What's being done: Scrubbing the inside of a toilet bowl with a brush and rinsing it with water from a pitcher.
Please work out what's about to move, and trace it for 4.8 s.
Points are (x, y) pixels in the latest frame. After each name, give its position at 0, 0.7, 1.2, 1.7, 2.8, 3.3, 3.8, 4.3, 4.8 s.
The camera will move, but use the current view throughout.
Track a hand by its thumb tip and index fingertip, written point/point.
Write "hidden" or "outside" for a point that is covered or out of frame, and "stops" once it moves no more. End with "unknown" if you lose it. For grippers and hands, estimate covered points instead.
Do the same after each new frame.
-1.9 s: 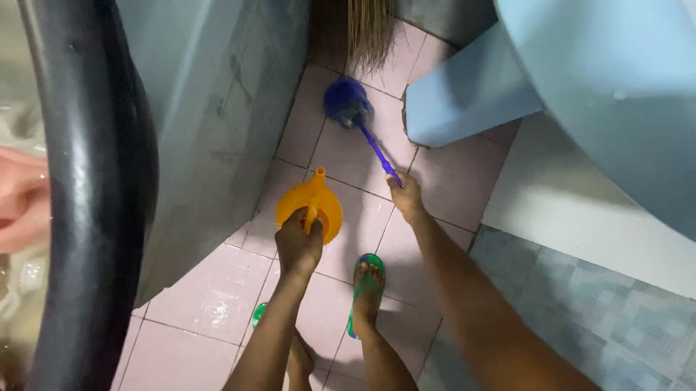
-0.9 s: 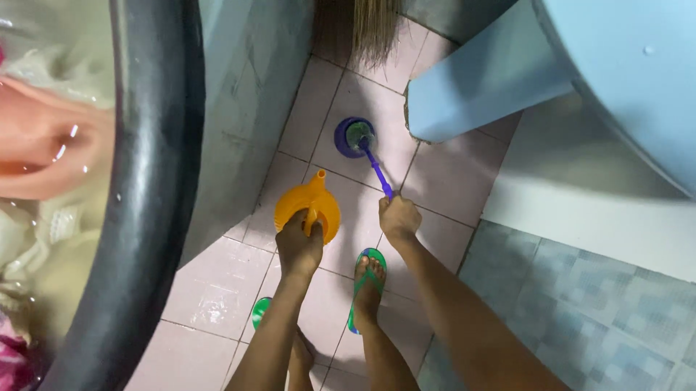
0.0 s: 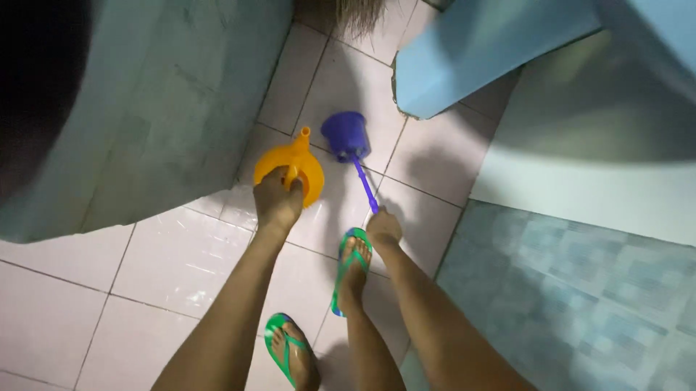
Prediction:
orange plastic pitcher: (289, 172) (279, 205) (274, 198) (287, 183) (371, 55) (369, 67) (329, 149) outside hidden
purple toilet brush: (363, 180) (351, 175) (341, 151) (368, 132) (479, 0) outside outside hidden hidden
purple brush holder: (347, 135) (331, 134) (316, 102) (348, 50) outside outside outside hidden hidden
left hand: (300, 181)/(293, 178) (286, 211)/(281, 201) (281, 205)/(276, 196) (296, 188)/(289, 179) (388, 59)/(381, 53) (387, 77)/(379, 75) (355, 127)/(330, 112) unknown
right hand: (377, 215)/(380, 215) (367, 204)/(364, 203) (360, 181)/(359, 178) (376, 163)/(371, 159) (471, 19)/(452, 34) (421, 66)/(429, 58) (362, 107)/(339, 105) outside unknown

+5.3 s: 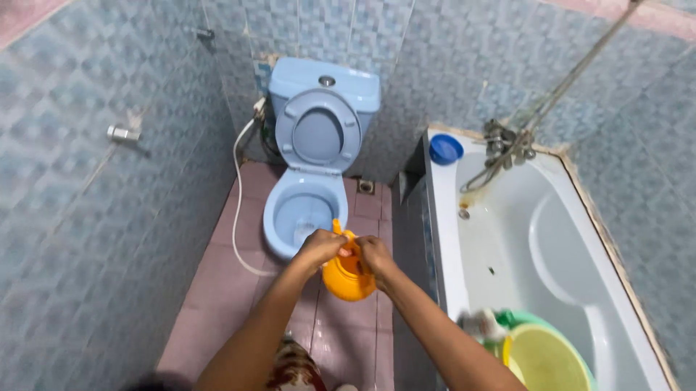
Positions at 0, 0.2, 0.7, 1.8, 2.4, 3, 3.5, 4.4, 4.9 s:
orange plastic pitcher: (349, 272) (362, 224) (390, 117) (347, 89) (346, 128) (323, 127) (343, 141) (352, 127) (332, 130)
blue toilet seat: (318, 133) (318, 133) (318, 133) (290, 122) (301, 144) (300, 145) (295, 130) (286, 142) (292, 165)
left hand: (346, 235)/(345, 246) (338, 181)/(337, 189) (313, 112)/(314, 112) (295, 107)/(293, 101) (290, 136)/(290, 138) (290, 133)/(292, 134) (285, 121)/(285, 118) (295, 141)/(298, 138) (299, 183)/(299, 176)
right hand: (358, 239)/(352, 243) (374, 192)/(370, 200) (370, 93)/(370, 94) (317, 80)/(318, 84) (329, 108)/(333, 109) (304, 110)/(305, 112) (333, 118)/(337, 120) (329, 119)/(329, 121) (302, 132)/(302, 136)

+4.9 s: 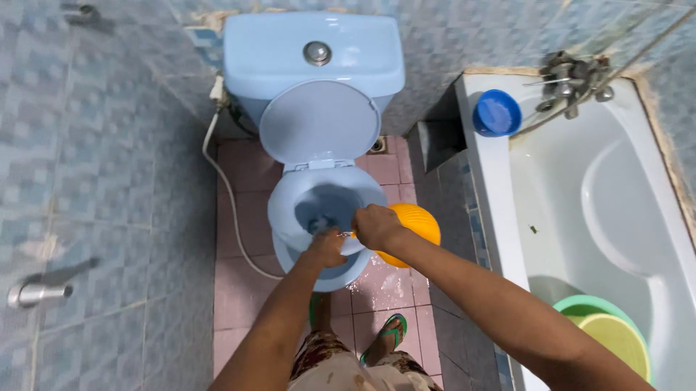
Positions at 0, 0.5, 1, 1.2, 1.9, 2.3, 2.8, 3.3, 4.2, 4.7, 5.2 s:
orange plastic pitcher: (408, 230) (423, 246) (437, 243) (420, 227) (366, 199) (402, 215) (409, 163) (434, 203) (423, 232) (417, 256) (415, 284)
blue toilet seat: (325, 209) (333, 209) (328, 164) (328, 169) (317, 156) (324, 156) (331, 184) (334, 234) (312, 170) (303, 151) (303, 151)
blue toilet lid: (320, 123) (320, 123) (320, 123) (320, 123) (320, 123) (320, 123) (324, 171) (327, 224) (317, 167) (304, 149) (304, 149)
left hand: (344, 261)/(341, 242) (347, 253)/(353, 229) (315, 155)/(306, 147) (314, 167)/(311, 167) (314, 169)/(319, 163) (305, 181)/(305, 182) (341, 163)/(336, 136) (348, 264)/(362, 235) (299, 165)/(301, 131) (322, 232)/(322, 219) (313, 237)/(313, 226)
right hand: (360, 230)/(358, 230) (381, 225)/(383, 221) (415, 198)/(418, 200) (406, 177)/(408, 178) (337, 163)/(335, 160) (380, 175)/(378, 170) (360, 141)/(362, 136) (375, 209)/(375, 206) (416, 196)/(416, 196) (396, 215)/(399, 210) (397, 242)/(401, 237)

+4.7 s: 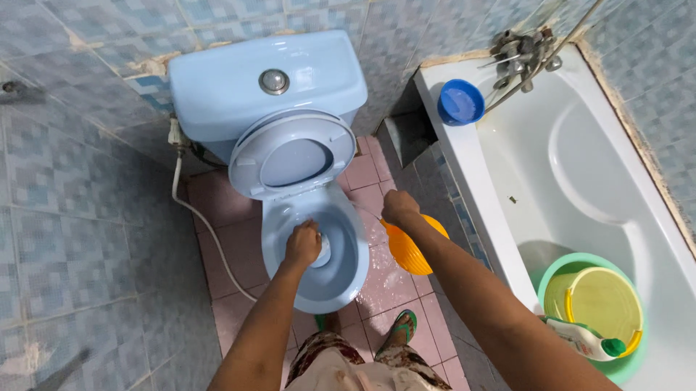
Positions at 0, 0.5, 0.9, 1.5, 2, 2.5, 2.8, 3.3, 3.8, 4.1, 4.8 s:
orange plastic pitcher: (413, 247) (415, 274) (410, 275) (385, 281) (407, 320) outside outside outside outside outside outside
left hand: (318, 234)/(317, 222) (309, 240)/(309, 230) (302, 251)/(304, 239) (295, 269)/(296, 257) (337, 277)/(340, 266) outside outside outside outside outside outside
right hand: (388, 210)/(390, 204) (393, 235)/(396, 231) (371, 258)/(370, 247) (327, 265)/(325, 259) (405, 292)/(406, 280) outside outside outside outside outside outside

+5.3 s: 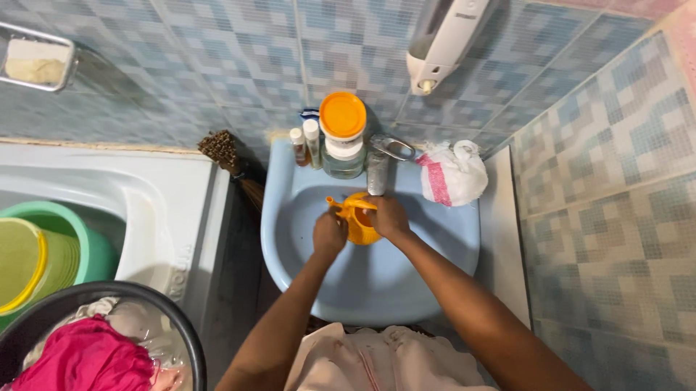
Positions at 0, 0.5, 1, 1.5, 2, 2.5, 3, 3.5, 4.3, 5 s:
left hand: (343, 219)/(338, 210) (363, 211)/(363, 189) (364, 187)/(366, 179) (365, 186)/(364, 180) (362, 187)/(361, 180) (363, 184)/(362, 177) stops
right hand: (364, 212)/(364, 200) (372, 208)/(367, 197) (377, 191)/(372, 176) stops

